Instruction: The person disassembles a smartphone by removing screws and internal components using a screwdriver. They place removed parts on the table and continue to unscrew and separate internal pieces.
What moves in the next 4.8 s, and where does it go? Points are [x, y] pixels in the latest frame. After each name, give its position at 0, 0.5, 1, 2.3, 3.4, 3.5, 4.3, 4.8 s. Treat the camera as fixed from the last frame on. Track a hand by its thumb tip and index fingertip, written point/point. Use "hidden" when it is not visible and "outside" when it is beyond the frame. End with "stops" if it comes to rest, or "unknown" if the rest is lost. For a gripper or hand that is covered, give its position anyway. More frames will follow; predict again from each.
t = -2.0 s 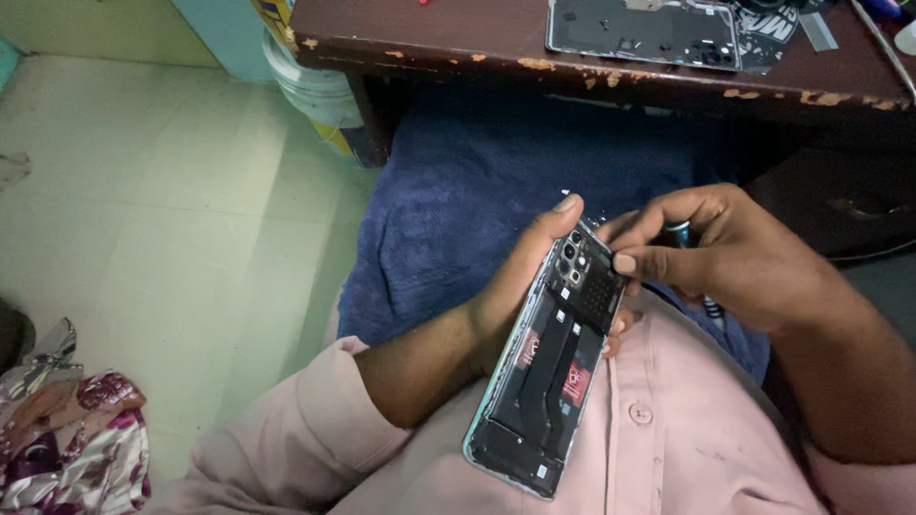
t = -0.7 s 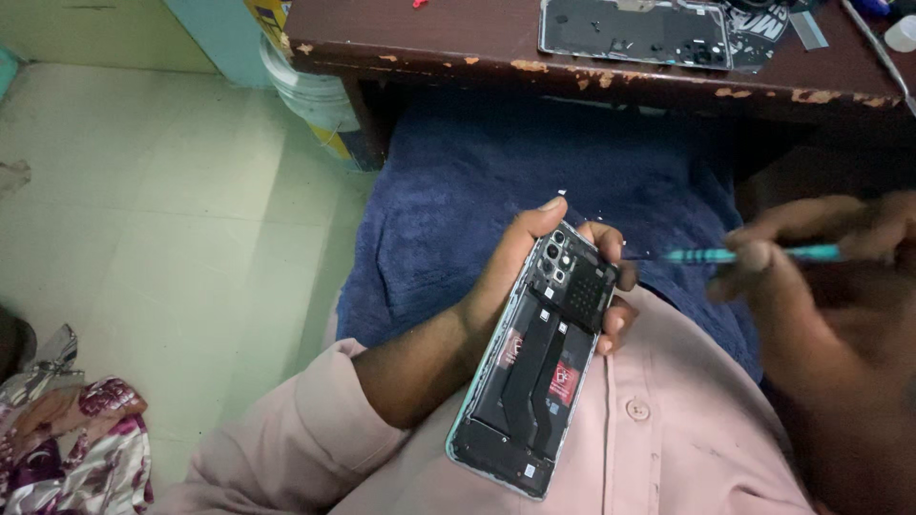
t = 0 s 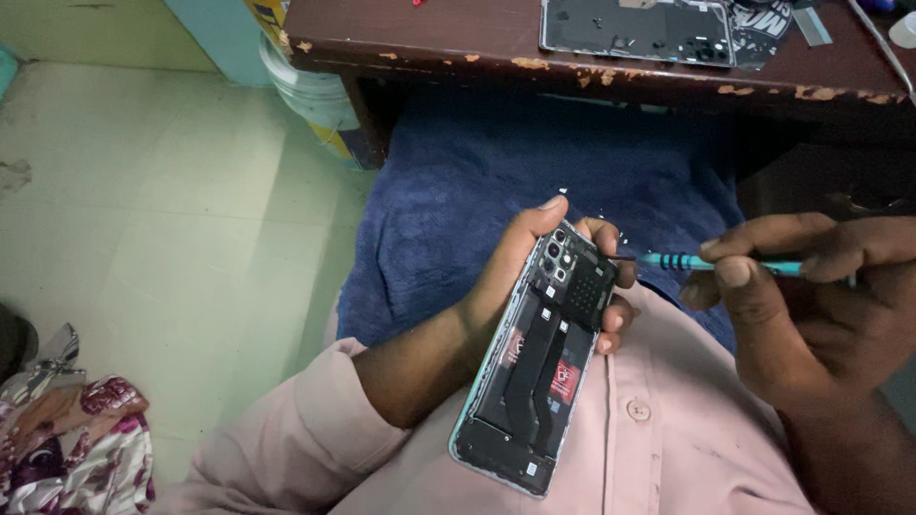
opened smartphone with exposed internals: [534, 358] [534, 356] [525, 355] [524, 356] [531, 322] [546, 310] [551, 309] [555, 310]
teal precision screwdriver: [723, 265] [716, 255] [712, 256] [705, 259] [770, 96] [746, 56] hidden hidden
left hand: [558, 198]/[606, 251] [560, 198]/[607, 255] [557, 197]/[611, 252] [557, 199]/[619, 254] [513, 184]/[573, 210] [495, 185]/[548, 201] [498, 177]/[566, 193] [504, 176]/[577, 187]
right hand: [744, 254]/[810, 243] [743, 252]/[744, 211] [772, 248]/[744, 204] [748, 248]/[735, 186] [721, 61]/[721, 44] [679, 26]/[684, 16] [613, 12]/[619, 3] [605, 27]/[626, 13]

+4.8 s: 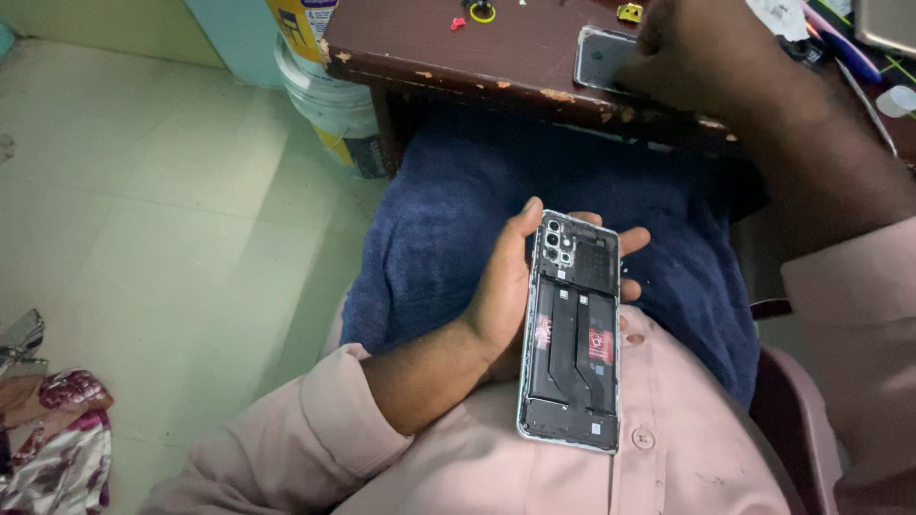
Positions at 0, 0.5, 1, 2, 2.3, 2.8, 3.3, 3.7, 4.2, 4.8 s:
opened smartphone with exposed internals: [571, 332] [573, 334] [573, 334] [552, 357] stops
teal precision screwdriver: hidden hidden hidden [660, 267] [673, 272] [694, 278] [715, 285] [729, 297] [686, 292] [662, 287]
left hand: [531, 200]/[600, 216] [535, 202]/[604, 222] [534, 200]/[604, 221] [574, 225]/[632, 291] [564, 204]/[647, 286] [568, 212]/[635, 283] [575, 263]/[637, 275] [566, 271]/[634, 272] [565, 265]/[633, 275] [571, 267]/[637, 282]
right hand: [629, 71]/[649, 61] [642, 69]/[655, 48] [642, 73]/[656, 52] [610, 293]/[612, 278] [585, 300]/[577, 281] [588, 305]/[567, 279] [707, 235]/[693, 217] [748, 283]/[769, 263] [695, 292]/[754, 266] [680, 307]/[646, 263]

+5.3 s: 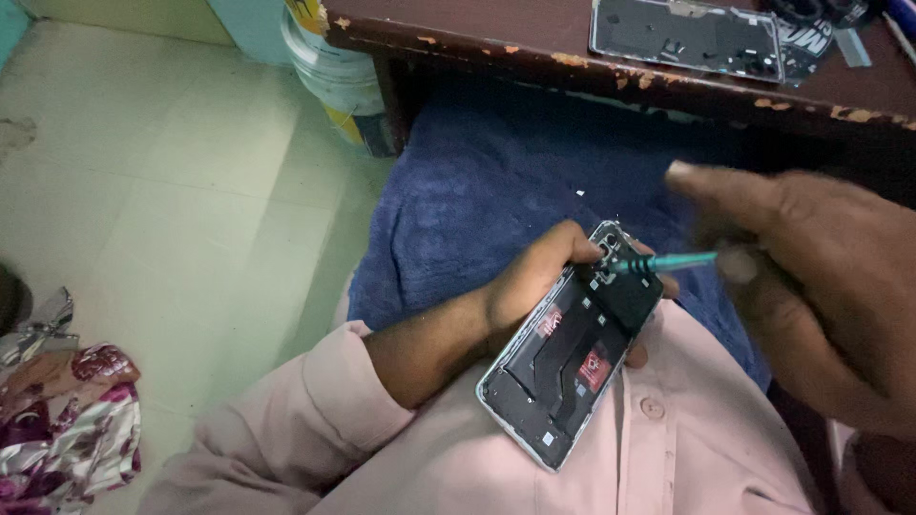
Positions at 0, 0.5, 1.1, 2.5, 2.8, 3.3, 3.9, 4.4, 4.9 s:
teal precision screwdriver: [681, 260] [673, 264] [692, 251] outside outside outside outside [734, 202] [714, 253]
left hand: [590, 241]/[651, 256] [594, 243]/[652, 261] [596, 244]/[661, 290] [589, 244]/[654, 256] [589, 244]/[655, 253] [591, 244]/[655, 255] [589, 250]/[652, 258] [586, 238]/[666, 266] [596, 246]/[672, 238]
right hand: [726, 252]/[687, 171] [699, 261]/[664, 189] [663, 267]/[687, 180] [708, 9]/outside [667, 18]/outside [649, 30]/[673, 0] outside [693, 229]/[683, 227] [677, 272]/[666, 265]

